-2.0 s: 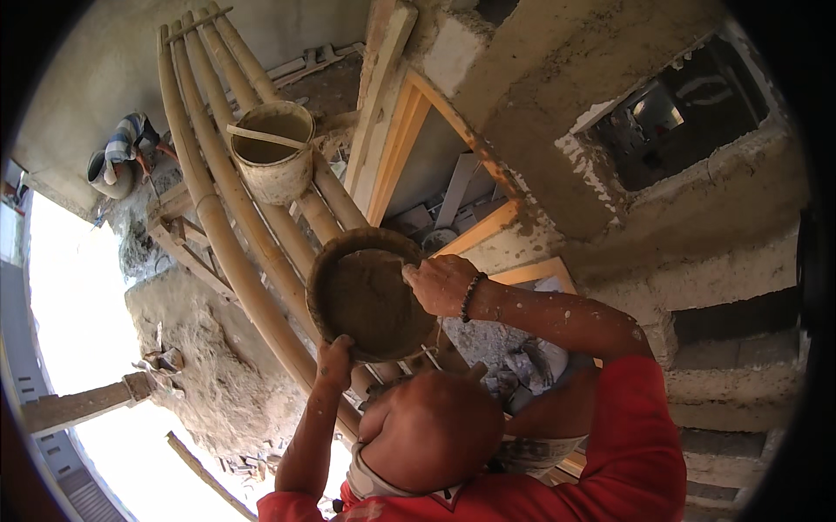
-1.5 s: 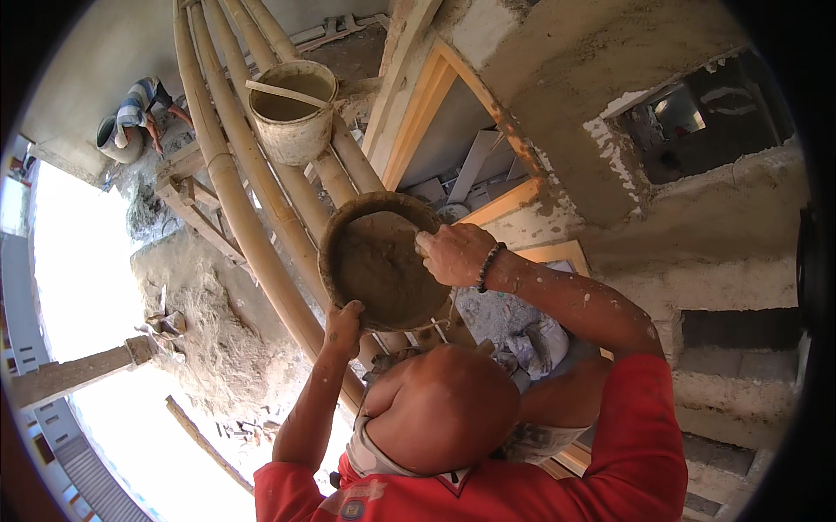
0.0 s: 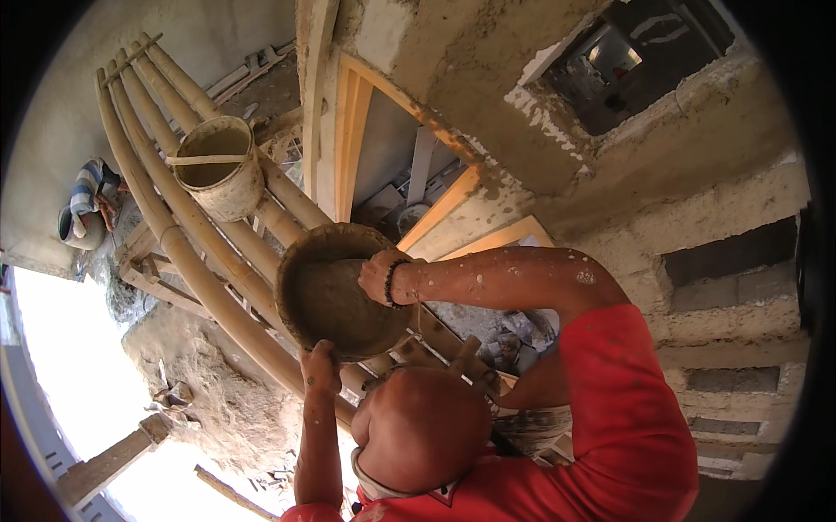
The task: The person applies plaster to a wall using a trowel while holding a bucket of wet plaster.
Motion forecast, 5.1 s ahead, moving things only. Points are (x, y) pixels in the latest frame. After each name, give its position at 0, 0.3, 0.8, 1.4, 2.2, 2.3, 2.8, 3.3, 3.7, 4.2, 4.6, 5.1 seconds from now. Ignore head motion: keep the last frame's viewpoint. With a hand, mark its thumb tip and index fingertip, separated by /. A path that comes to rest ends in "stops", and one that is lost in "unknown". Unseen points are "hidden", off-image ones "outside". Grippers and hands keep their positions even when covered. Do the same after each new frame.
wooden-handled plastering trowel: (358, 281) (362, 301) (374, 298) (368, 302) (374, 290) (381, 286) (387, 268) (436, 191) (484, 148) (388, 290) (394, 275) (468, 149)
left hand: (328, 338)/(326, 329) (328, 338)/(327, 333) (332, 336)/(331, 323) (332, 338)/(325, 319) (336, 331)/(323, 311) (335, 330)/(327, 313) (329, 330)/(328, 318) (327, 332)/(325, 322) (326, 336)/(324, 321) (342, 329)/(330, 309) (331, 333)/(330, 319) (326, 340)/(325, 328)
right hand: (382, 289)/(382, 281) (381, 321)/(389, 317) (402, 314)/(398, 303) (402, 300)/(397, 292) (409, 299)/(408, 284) (412, 299)/(412, 283) (427, 288)/(428, 260) (488, 196)/(476, 187) (515, 174)/(506, 150) (409, 299)/(403, 286) (433, 284)/(427, 264) (508, 150)/(502, 134)

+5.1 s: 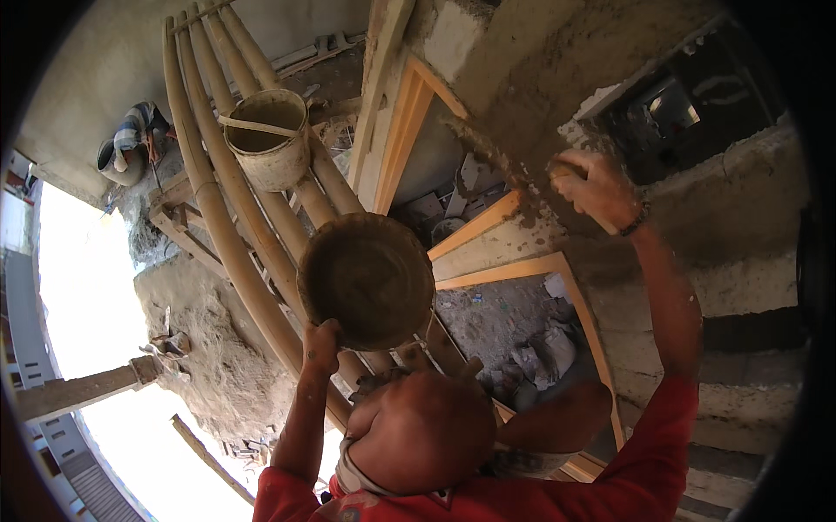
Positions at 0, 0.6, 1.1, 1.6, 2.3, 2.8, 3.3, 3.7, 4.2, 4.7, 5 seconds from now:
round bucket of wet plaster: (366, 281) (380, 278) (378, 279) (368, 281) (383, 278) (382, 279) (374, 279) stops
wooden-handled plastering trowel: (520, 174) (429, 243) (409, 295) (448, 271) (458, 242) (416, 296) (482, 262) (630, 145) (505, 212) (537, 213) (543, 247)
left hand: (338, 326)/(340, 314) (355, 318)/(352, 300) (350, 316)/(349, 302) (342, 320)/(342, 307) (355, 318)/(351, 302) (357, 320)/(350, 298) (345, 319)/(344, 300) (345, 319)/(345, 303) (345, 318)/(345, 309) stops
right hand: (559, 183)/(556, 166) (466, 264)/(461, 247) (438, 313)/(436, 295) (506, 298)/(503, 270) (506, 264)/(499, 242) (443, 315)/(440, 299) (549, 292)/(542, 252) (653, 185)/(658, 165) (521, 234)/(528, 223) (539, 243)/(553, 228) (575, 282)/(584, 252)

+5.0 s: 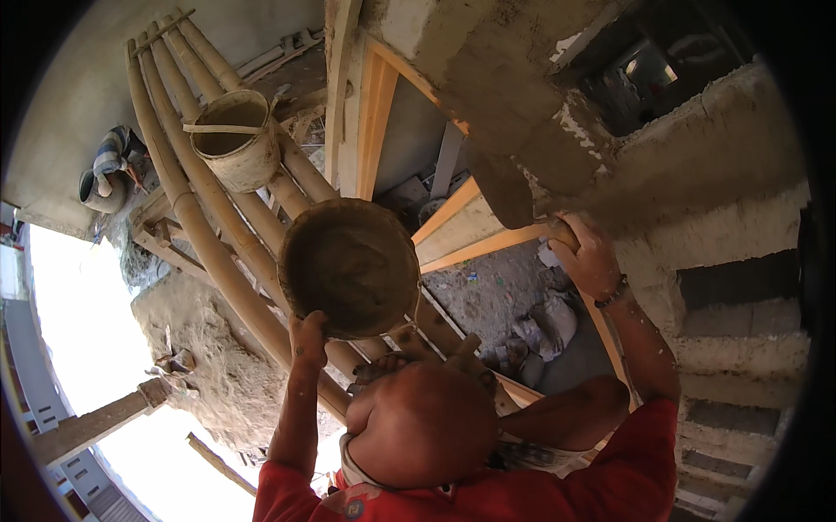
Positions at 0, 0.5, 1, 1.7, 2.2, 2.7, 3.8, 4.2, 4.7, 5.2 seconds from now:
round bucket of wet plaster: (349, 268) (349, 266) (367, 275) (362, 273) (364, 272) (380, 274) (367, 272) (371, 271) (381, 274) (373, 274)
wooden-handled plastering trowel: (517, 209) (562, 167) (402, 265) (433, 272) (617, 183) (420, 251) (542, 186) (517, 240) (406, 277) (401, 284)
left hand: (322, 310)/(320, 301) (322, 312)/(323, 300) (351, 320)/(340, 301) (336, 316)/(335, 299) (336, 320)/(335, 304) (355, 316)/(346, 294) (340, 317)/(337, 300) (346, 316)/(340, 296) (358, 315)/(343, 289) (344, 316)/(339, 289)
right hand: (556, 241)/(562, 209) (584, 205)/(587, 183) (425, 272)/(423, 260) (484, 296)/(484, 268) (637, 220)/(639, 202) (449, 271)/(445, 259) (585, 224)/(580, 202) (560, 273)/(556, 243) (432, 298)/(428, 289) (437, 296)/(435, 281)

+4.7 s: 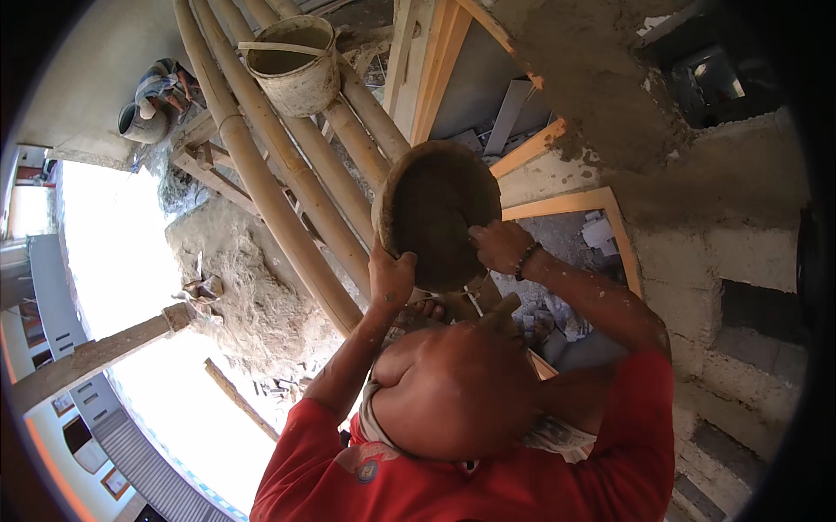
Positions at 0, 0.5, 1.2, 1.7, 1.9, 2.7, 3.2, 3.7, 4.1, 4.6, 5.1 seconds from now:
round bucket of wet plaster: (438, 215) (429, 214) (419, 210) (423, 209) (420, 210) (422, 208) (423, 206) (459, 177) (469, 158) (478, 121) (515, 102)
wooden-handled plastering trowel: (461, 223) (456, 229) (614, 42) (592, 64) (570, 50) hidden hidden (525, 132) (485, 184) (562, 102) hidden
left hand: (407, 255)/(395, 225) (392, 253)/(391, 224) (378, 250)/(379, 234) (382, 242)/(384, 228) (381, 243)/(382, 227) (379, 242)/(382, 233) (382, 240)/(386, 229) (407, 209)/(405, 179) (422, 182)/(419, 150) (417, 163)/(413, 131) (408, 169)/(394, 96)
right hand: (484, 249)/(481, 240) (491, 248)/(491, 232) (673, 70)/(660, 63) (620, 88)/(623, 70) (593, 68)/(600, 59) unknown

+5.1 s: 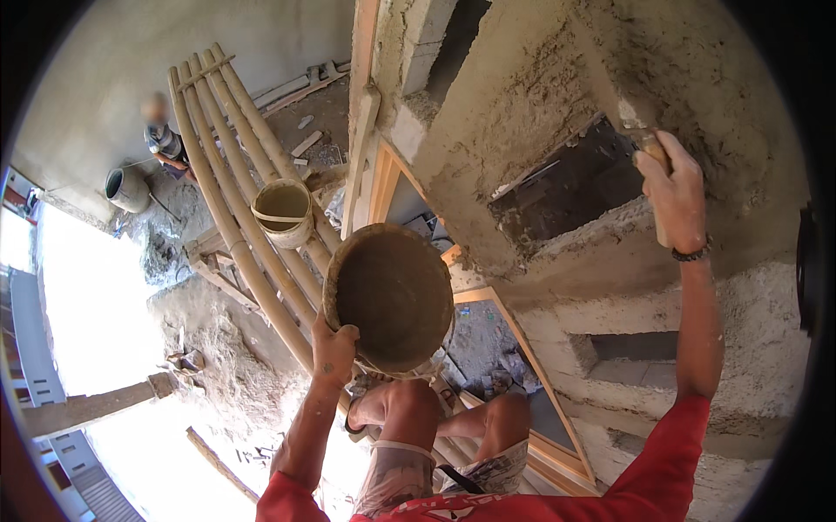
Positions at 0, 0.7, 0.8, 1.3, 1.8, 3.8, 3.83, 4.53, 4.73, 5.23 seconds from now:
round bucket of wet plaster: (388, 298) (353, 343) (332, 357) (329, 376) (348, 374) (382, 238) (363, 241) (447, 312) (627, 279) (687, 275)
wooden-handled plastering trowel: (623, 110) (456, 189) (459, 175) (525, 152) (533, 154) hidden hidden (728, 207) (663, 228) (653, 332)
left hand: (353, 329)/(347, 298) (314, 394)/(304, 347) (294, 408)/(283, 363) (283, 442)/(268, 385) (297, 445)/(284, 387) (206, 386)/(210, 234) (196, 387)/(197, 241) (299, 415)/(297, 254) (500, 397)/(483, 181) (628, 338)/(590, 180)
right hand: (641, 154)/(639, 143) (466, 209)/(472, 200) (465, 201)/(471, 193) (544, 189)/(548, 176) (660, 235)/(627, 164) unknown

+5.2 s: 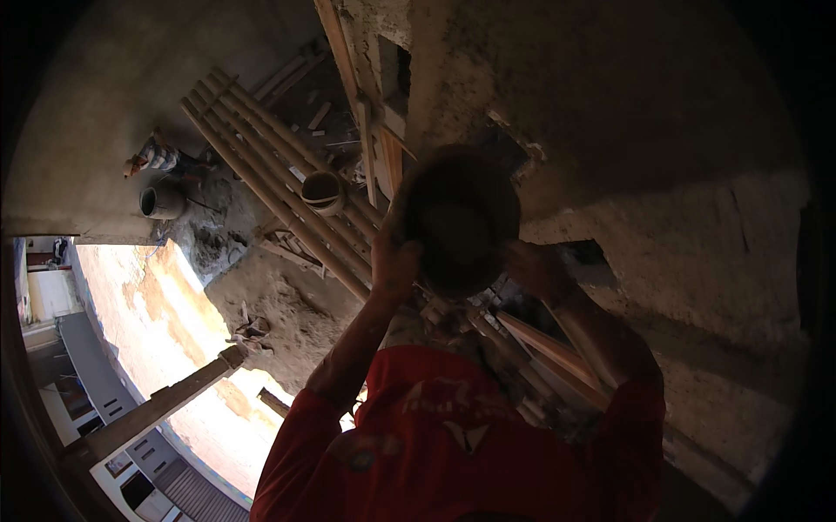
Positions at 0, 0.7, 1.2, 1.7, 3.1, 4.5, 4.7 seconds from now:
round bucket of wet plaster: (456, 222) (453, 192) (464, 180) (459, 210) (478, 190) (439, 201) (407, 205)
wooden-handled plastering trowel: (477, 241) (466, 205) (611, 114) (501, 217) (608, 174) (473, 206) (452, 212)
left hand: (414, 243)/(407, 204) (433, 213)/(425, 192) (440, 201)/(434, 178) (436, 229)/(431, 200) (452, 206)/(447, 182) (392, 227)/(389, 190) (366, 236)/(362, 201)
right hand: (506, 265)/(501, 249) (511, 229)/(506, 199) (603, 166)/(615, 145) (516, 233)/(510, 222) (622, 220)/(629, 198) (510, 236)/(512, 210) (523, 242)/(519, 201)

